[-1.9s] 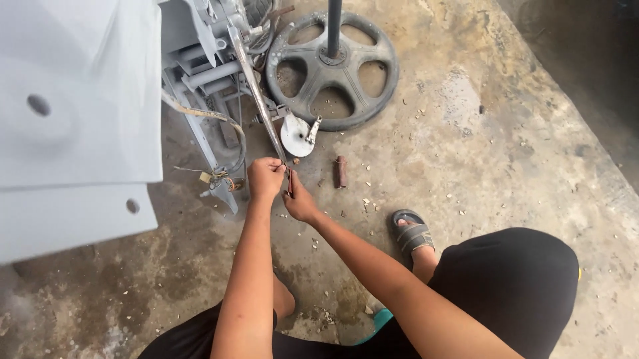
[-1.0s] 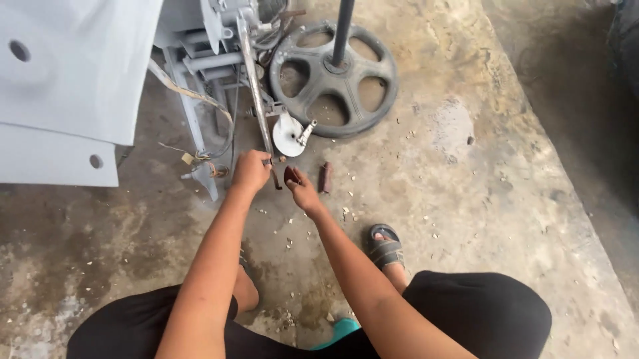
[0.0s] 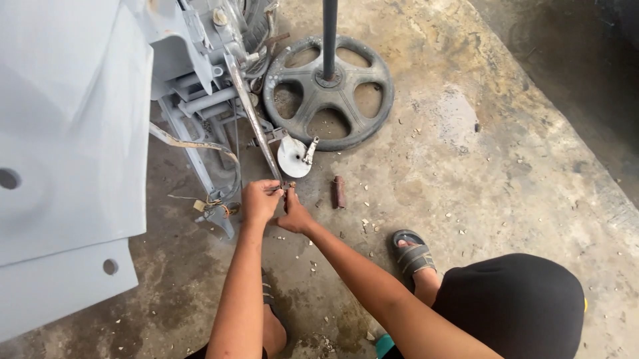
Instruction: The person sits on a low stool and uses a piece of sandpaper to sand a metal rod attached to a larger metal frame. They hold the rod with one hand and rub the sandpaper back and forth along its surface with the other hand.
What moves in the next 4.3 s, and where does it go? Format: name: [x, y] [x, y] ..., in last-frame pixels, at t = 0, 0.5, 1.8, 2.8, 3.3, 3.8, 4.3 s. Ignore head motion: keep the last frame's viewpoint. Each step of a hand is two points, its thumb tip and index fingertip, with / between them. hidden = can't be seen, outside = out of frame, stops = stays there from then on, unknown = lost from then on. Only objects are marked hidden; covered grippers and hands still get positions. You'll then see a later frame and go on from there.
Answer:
right hand: [267, 223]/[280, 191] [264, 231]/[289, 188] [279, 226]/[292, 185] [279, 225]/[291, 188] [288, 215]/[290, 180] stops

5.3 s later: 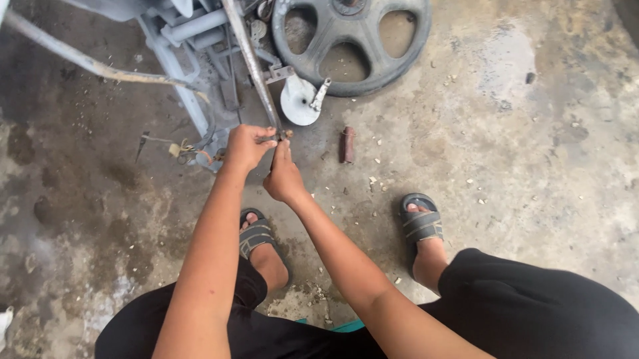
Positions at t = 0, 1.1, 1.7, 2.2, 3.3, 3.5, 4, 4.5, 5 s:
folded red sandpaper: [274, 160] hidden [285, 143] [289, 148] hidden hidden [288, 135] stops
right hand: [271, 178]/[283, 140] [282, 175]/[286, 140] [285, 176]/[289, 143] [286, 170]/[288, 147] [268, 183]/[289, 138] [277, 181]/[291, 132] [278, 177]/[292, 133] [276, 186]/[290, 143] [267, 188]/[289, 141]

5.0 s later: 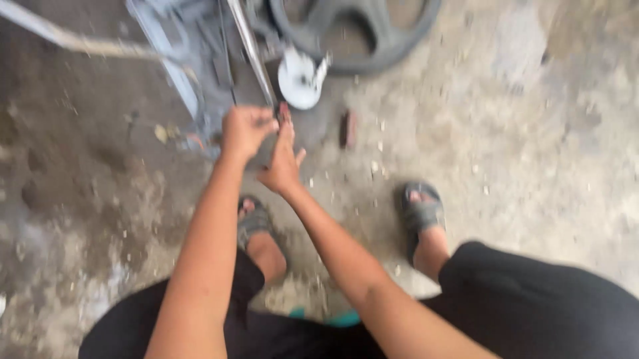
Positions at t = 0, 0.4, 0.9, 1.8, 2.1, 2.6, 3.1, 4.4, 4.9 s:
folded red sandpaper: [284, 113] [285, 115] [284, 118] [279, 109] [282, 110] [283, 111] [281, 110] [338, 120] [295, 142]
right hand: [263, 173]/[286, 123] [268, 166]/[289, 114] [267, 169]/[289, 115] [262, 165]/[282, 119] [264, 165]/[285, 118] [268, 169]/[286, 122] [271, 168]/[285, 121] [344, 119]/[352, 128] [290, 147]/[299, 145]

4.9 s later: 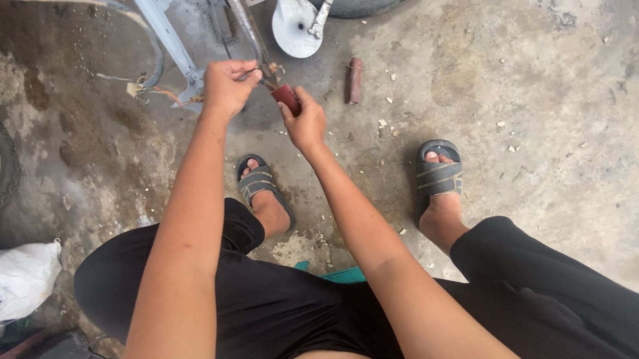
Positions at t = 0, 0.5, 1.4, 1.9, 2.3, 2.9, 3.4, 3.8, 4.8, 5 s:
folded red sandpaper: [287, 99] [277, 95] [278, 93] [282, 85] [285, 87] [285, 88] [278, 89] [291, 92] [279, 94] [276, 89]
right hand: [282, 104]/[291, 102] [275, 95]/[267, 89] [272, 91]/[265, 87] [271, 91]/[272, 83] [267, 92]/[279, 91] [262, 95]/[271, 89] [256, 97]/[267, 91] [270, 93]/[282, 89] [263, 91]/[274, 90] [260, 89]/[268, 92]

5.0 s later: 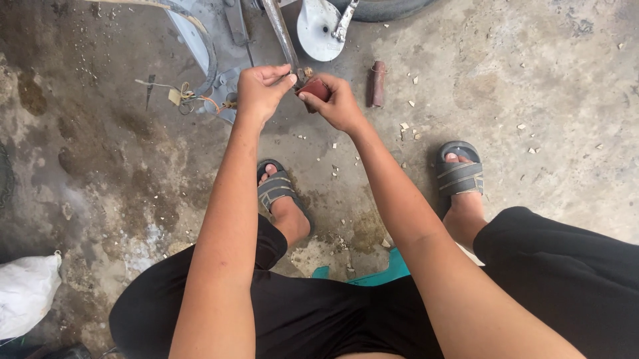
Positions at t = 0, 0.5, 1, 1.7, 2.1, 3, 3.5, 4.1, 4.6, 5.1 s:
folded red sandpaper: [315, 93] [314, 97] [315, 96] [315, 94] [313, 89] [334, 102] [320, 98] [318, 118] [318, 99] [321, 95]
right hand: [299, 93]/[305, 96] [300, 89]/[306, 91] [302, 93]/[309, 90] [304, 87]/[311, 87] [298, 87]/[308, 87] [321, 107]/[330, 102] [311, 96]/[321, 90] [311, 116]/[315, 112] [311, 98]/[313, 91] [312, 92]/[313, 85]

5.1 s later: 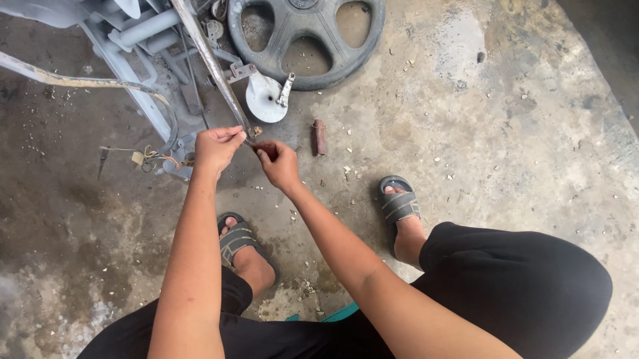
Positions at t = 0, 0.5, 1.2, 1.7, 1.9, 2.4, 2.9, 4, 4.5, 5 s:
folded red sandpaper: [267, 152] [270, 156] [268, 154] [270, 157] [269, 156] [265, 155] [266, 159] [272, 156] [287, 163] [268, 155]
right hand: [258, 150]/[259, 145] [260, 157]/[261, 152] [256, 147]/[263, 146] [264, 157]/[265, 155] [264, 156]/[263, 153] [262, 154]/[263, 155] [264, 157]/[264, 157] [264, 155]/[265, 152] [276, 162]/[280, 160] [262, 152]/[262, 150]

